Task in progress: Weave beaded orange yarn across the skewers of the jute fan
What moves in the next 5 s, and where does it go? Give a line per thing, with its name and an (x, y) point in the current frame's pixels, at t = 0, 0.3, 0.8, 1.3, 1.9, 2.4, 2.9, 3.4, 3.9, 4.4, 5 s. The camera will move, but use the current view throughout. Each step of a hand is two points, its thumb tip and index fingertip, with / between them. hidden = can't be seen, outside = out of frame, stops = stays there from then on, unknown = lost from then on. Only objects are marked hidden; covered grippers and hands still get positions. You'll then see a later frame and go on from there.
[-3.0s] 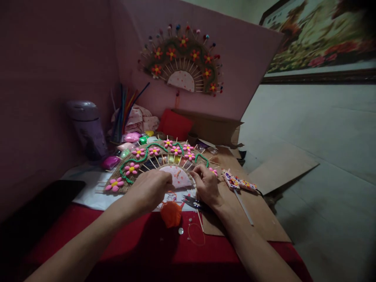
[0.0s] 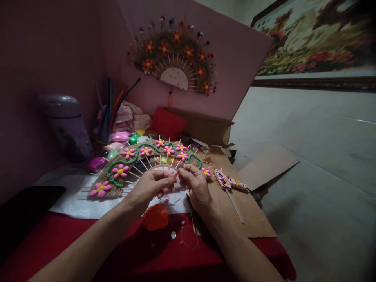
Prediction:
small red-orange yarn tassel with thread: (176, 175) (177, 174) (177, 173) (177, 169) (180, 171) (182, 169) (183, 171) (186, 172) (185, 173) (179, 179) (178, 178)
left hand: (179, 179)/(175, 184) (178, 178)/(175, 184) (180, 184)/(183, 187) (175, 177)/(178, 178) (178, 182)/(181, 181) (175, 179)/(179, 179) (175, 178)/(175, 181) (178, 179)/(177, 179) stops
right hand: (180, 170)/(182, 174) (182, 168)/(180, 173) (177, 172)/(179, 179) (178, 172)/(177, 179) (178, 177)/(177, 181) (178, 176)/(179, 178) (176, 179)/(175, 181) (178, 176)/(177, 179) (178, 178)/(177, 180) (177, 182)/(175, 182) (179, 182)/(175, 180)

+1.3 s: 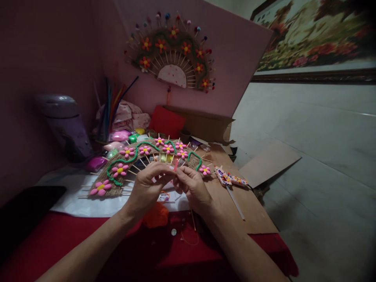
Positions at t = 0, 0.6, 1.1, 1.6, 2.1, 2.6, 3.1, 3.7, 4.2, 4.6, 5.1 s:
small red-orange yarn tassel with thread: (176, 167) (179, 168) (181, 167) (182, 169) (185, 170) (184, 171) (178, 178) (178, 177) stops
right hand: (176, 170)/(176, 177) (177, 175)/(176, 178) (177, 173)/(178, 176) (175, 177)/(174, 179) (177, 174)/(176, 177) (177, 176)/(176, 178) (176, 180)/(174, 180) (178, 180)/(174, 178) stops

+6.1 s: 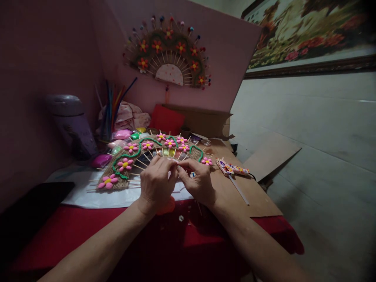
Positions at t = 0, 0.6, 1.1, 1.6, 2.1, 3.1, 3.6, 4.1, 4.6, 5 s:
left hand: (174, 166)/(177, 168) (176, 169)/(182, 164) (175, 169)/(182, 164) (175, 169)/(181, 166) (177, 164)/(182, 164) (179, 166)/(182, 166) (177, 165)/(181, 168) (181, 166)/(178, 166) stops

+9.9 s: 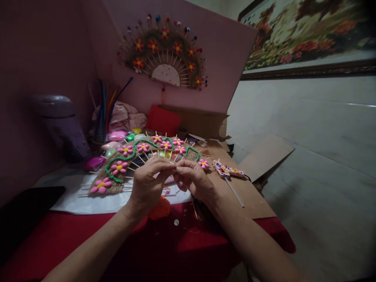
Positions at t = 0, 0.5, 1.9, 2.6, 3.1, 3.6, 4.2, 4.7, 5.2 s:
left hand: (175, 168)/(179, 169) (171, 170)/(174, 173) (173, 170)/(175, 171) (171, 170)/(172, 173) (168, 169)/(170, 174) (169, 167)/(173, 169) (175, 169)/(173, 166) (166, 164)/(171, 167) (172, 168)/(168, 169)
right hand: (177, 169)/(176, 172) (174, 170)/(173, 173) (175, 170)/(176, 175) (173, 171)/(173, 174) (172, 169)/(172, 173) (173, 167)/(173, 171) (175, 171)/(171, 171) (174, 171)/(167, 166) (176, 169)/(170, 168)

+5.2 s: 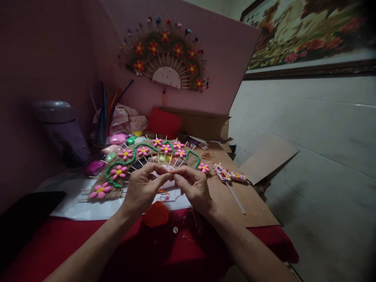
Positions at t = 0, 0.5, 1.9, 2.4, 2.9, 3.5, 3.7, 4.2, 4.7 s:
small red-orange yarn tassel with thread: (173, 175) (173, 176) (173, 177) (174, 180) (173, 181) (170, 184) (170, 183) (171, 184) (173, 177)
left hand: (171, 175)/(168, 176) (171, 176)/(168, 177) (171, 176)/(168, 179) (175, 181)/(169, 181) (177, 183)/(169, 184) (177, 192)/(165, 185) (179, 188)/(165, 187) (181, 189)/(169, 187) (177, 181)/(176, 176)
right hand: (175, 176)/(170, 175) (175, 178)/(169, 177) (175, 180)/(171, 179) (174, 183)/(170, 181) (175, 185)/(171, 184) (172, 187)/(173, 188) (173, 185)/(173, 189) (174, 186)/(175, 188) (176, 178)/(176, 180)

